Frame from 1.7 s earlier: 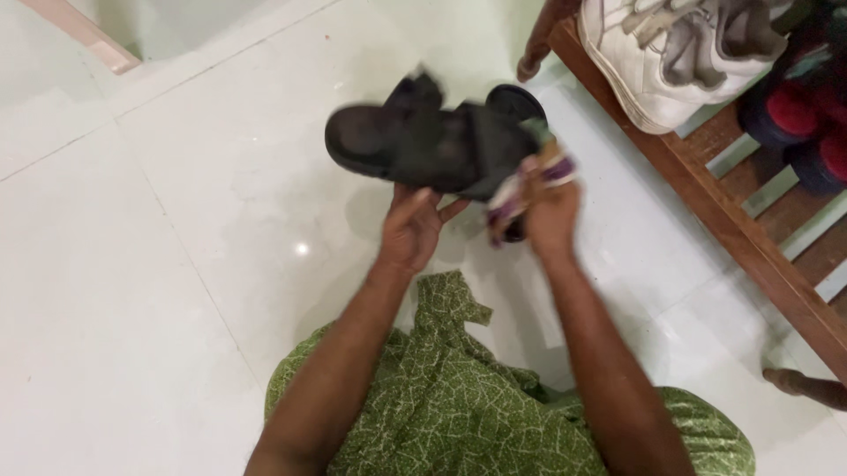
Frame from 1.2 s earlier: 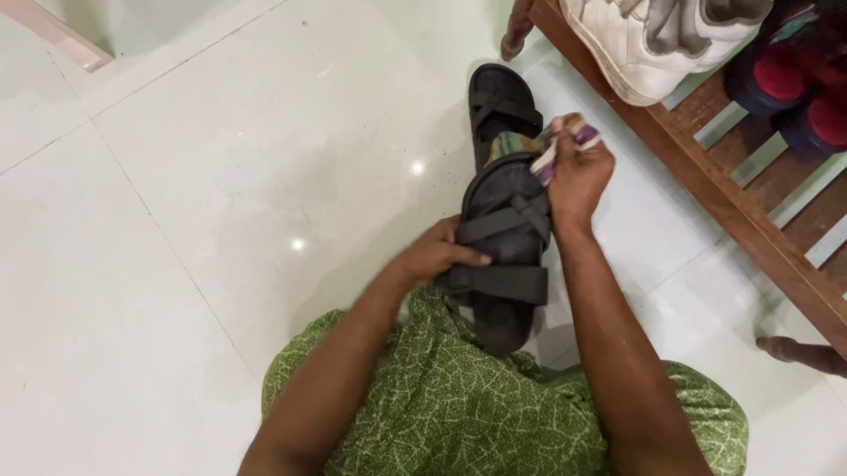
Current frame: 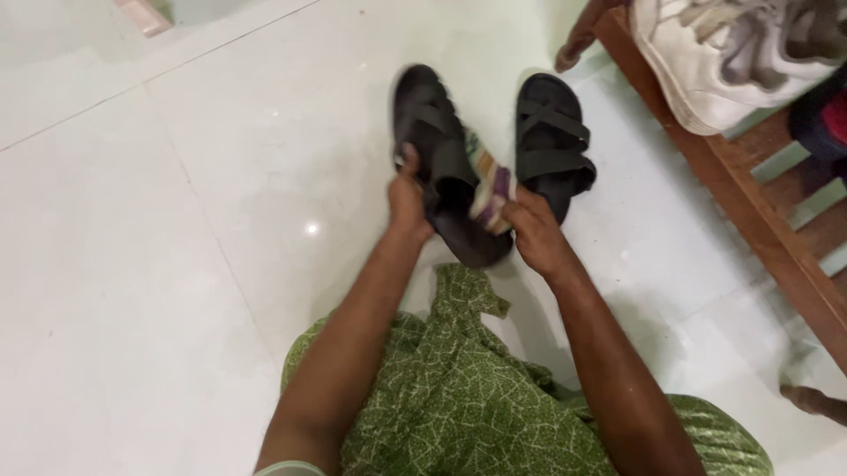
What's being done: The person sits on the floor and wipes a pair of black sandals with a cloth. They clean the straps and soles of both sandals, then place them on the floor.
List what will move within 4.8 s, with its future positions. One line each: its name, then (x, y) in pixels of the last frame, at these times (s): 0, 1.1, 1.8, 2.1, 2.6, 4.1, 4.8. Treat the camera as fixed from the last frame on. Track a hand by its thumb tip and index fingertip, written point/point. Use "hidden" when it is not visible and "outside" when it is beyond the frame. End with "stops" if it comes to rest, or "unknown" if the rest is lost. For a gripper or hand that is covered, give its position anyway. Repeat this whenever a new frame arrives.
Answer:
black strapped sandal: (441, 161) (494, 196) (488, 197) (427, 156) (438, 159) (479, 179) (474, 184)
multicolored striped cloth: (491, 188) (536, 201) (527, 194) (471, 198) (490, 215) (503, 190) (498, 197)
left hand: (411, 148)/(436, 145) (459, 167)/(515, 173) (460, 165)/(511, 174) (384, 134)/(445, 131) (385, 139)/(446, 128) (445, 155)/(495, 168) (431, 159)/(486, 171)
right hand: (509, 199)/(491, 196) (477, 224)/(480, 189) (497, 214)/(490, 202) (474, 239)/(457, 220) (499, 198)/(496, 189) (461, 225)/(473, 201) (452, 220)/(456, 200)

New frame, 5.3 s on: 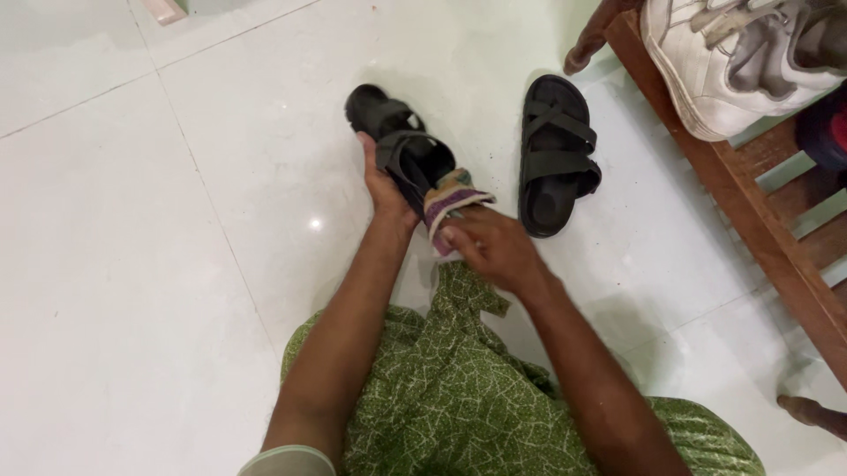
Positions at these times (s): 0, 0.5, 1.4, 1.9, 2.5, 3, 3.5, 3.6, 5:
black strapped sandal: (410, 159) (469, 161) (489, 185) (475, 169) (498, 229) (478, 168) (461, 160) (465, 161) (502, 144)
multicolored striped cloth: (453, 205) (548, 173) (511, 182) (515, 212) (522, 158) (607, 147) (580, 172) (562, 167) (515, 159)
left hand: (363, 133)/(415, 127) (421, 143)/(474, 143) (457, 166)/(501, 174) (439, 155)/(481, 158) (487, 235)/(501, 201) (459, 189)/(466, 165) (447, 185)/(454, 155) (451, 188)/(458, 158) (509, 206)/(502, 160)
right hand: (453, 233)/(449, 241) (564, 182)/(573, 137) (478, 241)/(481, 208) (497, 198)/(503, 174) (538, 184)/(504, 175) (605, 153)/(616, 132) (586, 179)/(575, 157) (578, 183)/(564, 164) (483, 197)/(497, 158)

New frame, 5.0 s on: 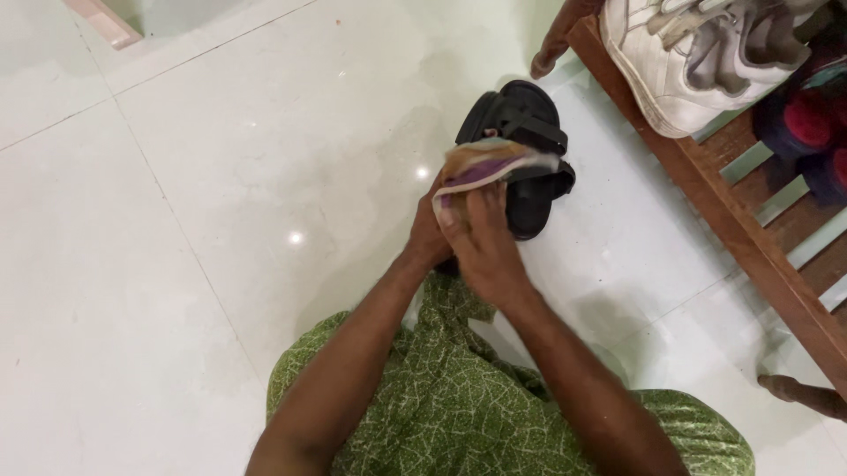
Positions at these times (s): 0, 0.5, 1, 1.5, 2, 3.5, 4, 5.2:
black strapped sandal: (474, 152) (499, 198) (457, 184) (469, 219) (446, 197) (420, 164) (505, 177) (468, 144)
multicolored striped cloth: (487, 167) (565, 156) (614, 170) (522, 134) (503, 173) (497, 192) (574, 202) (488, 194)
left hand: (485, 212)/(475, 167) (485, 238)/(487, 175) (429, 171)/(434, 156) (445, 179)/(476, 181) (425, 174)/(445, 176) (385, 175)/(396, 157) (411, 184)/(454, 168) (446, 199)/(436, 142)
right hand: (459, 207)/(470, 167) (535, 182)/(520, 172) (656, 153)/(645, 134) (513, 172)/(524, 131) (480, 196)/(486, 169) (446, 247)/(485, 158) (601, 160)/(587, 146) (449, 209)/(470, 187)

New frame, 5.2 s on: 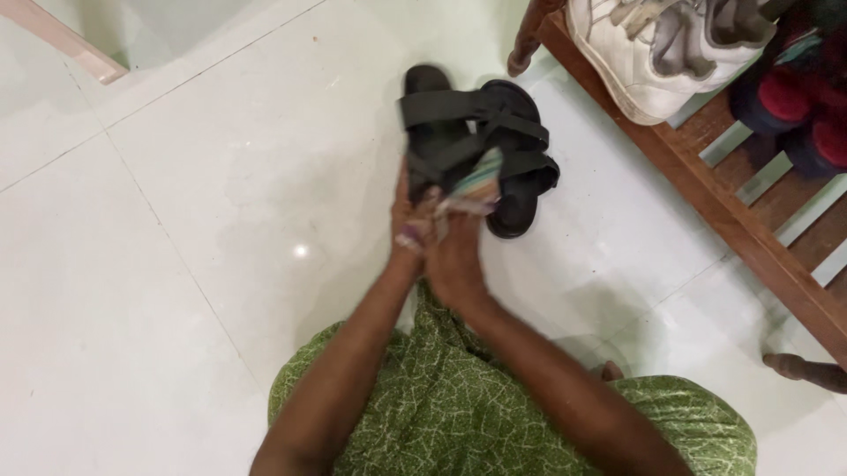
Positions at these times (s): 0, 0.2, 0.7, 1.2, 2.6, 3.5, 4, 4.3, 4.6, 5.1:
black strapped sandal: (439, 148) (483, 127) (426, 120) (400, 150) (400, 122) (407, 133) (454, 153) (432, 185) (409, 196) (408, 173)
multicolored striped cloth: (466, 196) (506, 186) (460, 183) (438, 197) (458, 225) (453, 223) (455, 205) (468, 206) (526, 170) (479, 192)
left hand: (422, 204)/(409, 148) (465, 216)/(439, 159) (421, 191)/(388, 152) (366, 171)/(419, 160) (361, 171)/(400, 147) (375, 169)/(406, 161) (404, 185)/(430, 188) (419, 210)/(435, 180) (347, 168)/(377, 154) (358, 178)/(406, 161)
right hand: (428, 214)/(448, 190) (500, 186)/(496, 175) (439, 218)/(444, 202) (425, 238)/(416, 208) (474, 200)/(485, 172) (479, 209)/(474, 196) (432, 234)/(448, 197) (454, 203)/(455, 191) (527, 164)/(524, 162) (454, 208)/(460, 175)

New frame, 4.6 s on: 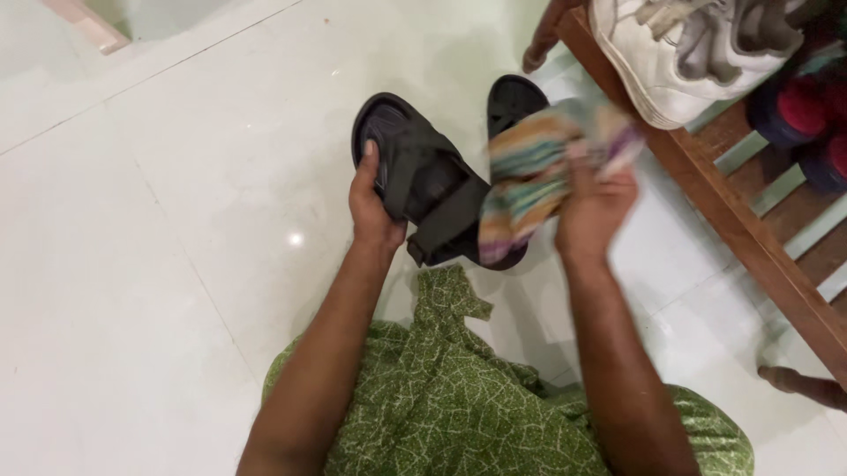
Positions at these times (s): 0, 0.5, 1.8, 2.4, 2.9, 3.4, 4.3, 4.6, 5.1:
black strapped sandal: (430, 182) (432, 159) (391, 167) (404, 154) (452, 151) (503, 211) (450, 177) (412, 159) (470, 227)
multicolored striped cloth: (553, 165) (502, 184) (444, 212) (440, 181) (468, 169) (548, 209) (502, 171) (462, 205) (551, 132)
left hand: (370, 148)/(400, 137) (381, 159)/(429, 146) (348, 150)/(394, 140) (414, 154)/(375, 136) (475, 208)/(433, 142) (481, 269)/(503, 188) (403, 180)/(441, 173) (371, 158)/(408, 148) (450, 194)/(484, 208)
right hand: (555, 159)/(552, 157) (475, 198)/(483, 166) (430, 245)/(434, 224) (430, 230)/(438, 203) (466, 200)/(466, 163) (582, 130)/(575, 104) (500, 184)/(501, 152) (454, 212)/(457, 181) (556, 142)/(554, 116)

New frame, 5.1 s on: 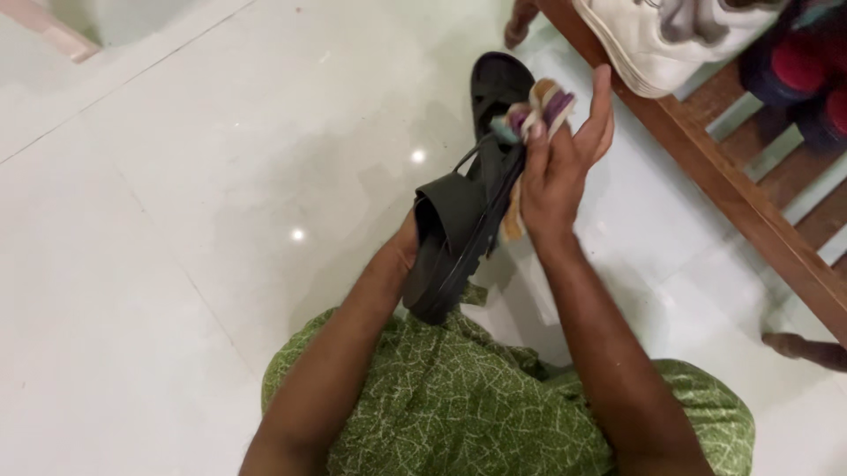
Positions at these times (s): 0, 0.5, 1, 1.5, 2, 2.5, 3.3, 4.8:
black strapped sandal: (463, 218) (421, 165) (472, 183) (468, 190) (477, 185) (444, 169) (456, 167) (461, 154)
multicolored striped cloth: (535, 116) (464, 124) (534, 101) (487, 133) (567, 92) (545, 155) (497, 148) (542, 119)
left hand: (441, 186)/(476, 198) (398, 161)/(420, 153) (453, 190)/(446, 173) (457, 198)/(448, 181) (447, 190)/(451, 172) (420, 173)/(426, 159) (446, 189)/(440, 165) (429, 185)/(422, 157)
right hand: (540, 127)/(536, 100) (476, 178)/(466, 170) (511, 144)/(532, 110) (498, 171)/(486, 161) (556, 134)/(555, 118) (557, 131)/(547, 117) (464, 196)/(475, 169) (540, 137)/(550, 115)

